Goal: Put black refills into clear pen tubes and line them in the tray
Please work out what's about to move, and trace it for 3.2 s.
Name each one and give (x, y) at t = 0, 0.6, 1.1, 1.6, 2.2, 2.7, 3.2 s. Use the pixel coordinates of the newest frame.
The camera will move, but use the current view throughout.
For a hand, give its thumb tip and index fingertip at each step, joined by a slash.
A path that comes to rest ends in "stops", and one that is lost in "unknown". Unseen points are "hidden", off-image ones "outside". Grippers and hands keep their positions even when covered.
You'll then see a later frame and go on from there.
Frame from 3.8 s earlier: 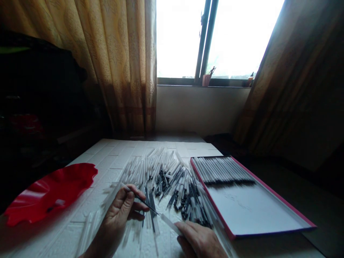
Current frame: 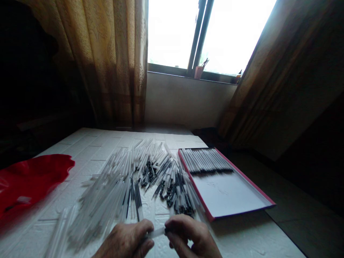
clear pen tube: (153, 234) (155, 237) (158, 242) (155, 236) (158, 240) (158, 243) (157, 240)
small black pen end cap: (166, 231) (166, 233) (166, 233) (166, 233) hidden hidden (167, 238)
left hand: (150, 241)/(152, 237) (151, 244)/(153, 241) (152, 248)/(152, 244) (151, 241)/(152, 241) (153, 248)/(151, 248) stops
right hand: (167, 236)/(164, 231) (169, 233)/(165, 236) (170, 233)/(172, 246) (172, 233)/(168, 238) (168, 240)/(170, 243) unknown

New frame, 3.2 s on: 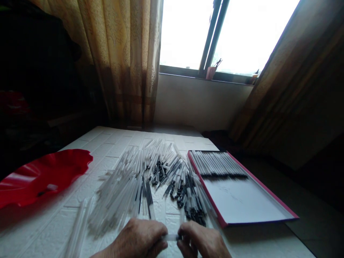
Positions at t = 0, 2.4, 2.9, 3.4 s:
clear pen tube: (169, 237) hidden hidden (172, 229)
left hand: (168, 243)/(162, 244) (97, 187)/(98, 187) (103, 185)/(100, 185) (133, 214)/(137, 208)

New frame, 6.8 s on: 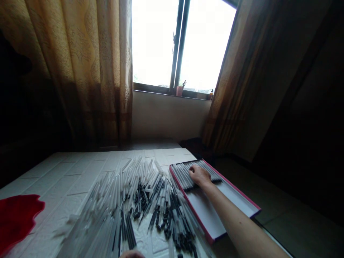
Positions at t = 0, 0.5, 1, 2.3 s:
right hand: (189, 172)/(190, 170) (188, 174)/(190, 172) (155, 200)/(154, 202) (172, 199)/(170, 202)

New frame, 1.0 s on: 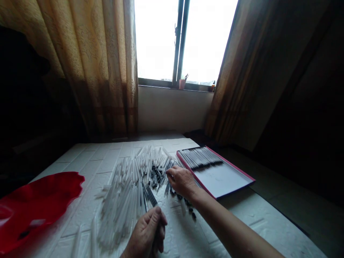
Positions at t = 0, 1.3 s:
left hand: (161, 207)/(165, 225) (152, 196)/(155, 196)
right hand: (169, 174)/(167, 176) (183, 170)/(182, 173)

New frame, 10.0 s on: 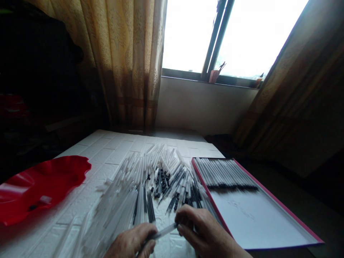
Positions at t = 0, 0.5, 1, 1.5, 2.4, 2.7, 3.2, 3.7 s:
clear pen tube: (162, 232) (162, 234) (161, 233) (159, 239) (162, 238) (168, 227) (173, 218) (172, 226)
right hand: (181, 229)/(179, 229) (177, 223)/(188, 241) (178, 218)/(186, 238) (175, 218)/(184, 239) (172, 243)/(165, 237) (173, 232)/(161, 224) (178, 224)/(168, 220) (176, 233)/(166, 228)

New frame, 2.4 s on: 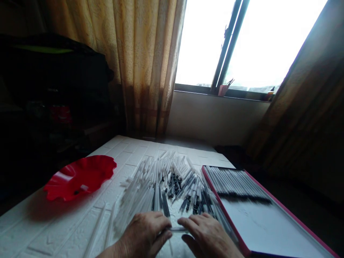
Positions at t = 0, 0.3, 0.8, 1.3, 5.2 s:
clear pen tube: (177, 229) (182, 221) (187, 214) (187, 217) (229, 178)
left hand: (167, 236)/(168, 237) (144, 189)/(147, 190) (133, 180)/(134, 175) (161, 213)/(158, 218) unknown
right hand: (185, 236)/(179, 230) (187, 226)/(176, 218) (191, 219)/(182, 215) (190, 222)/(181, 219) (224, 174)/(224, 172)

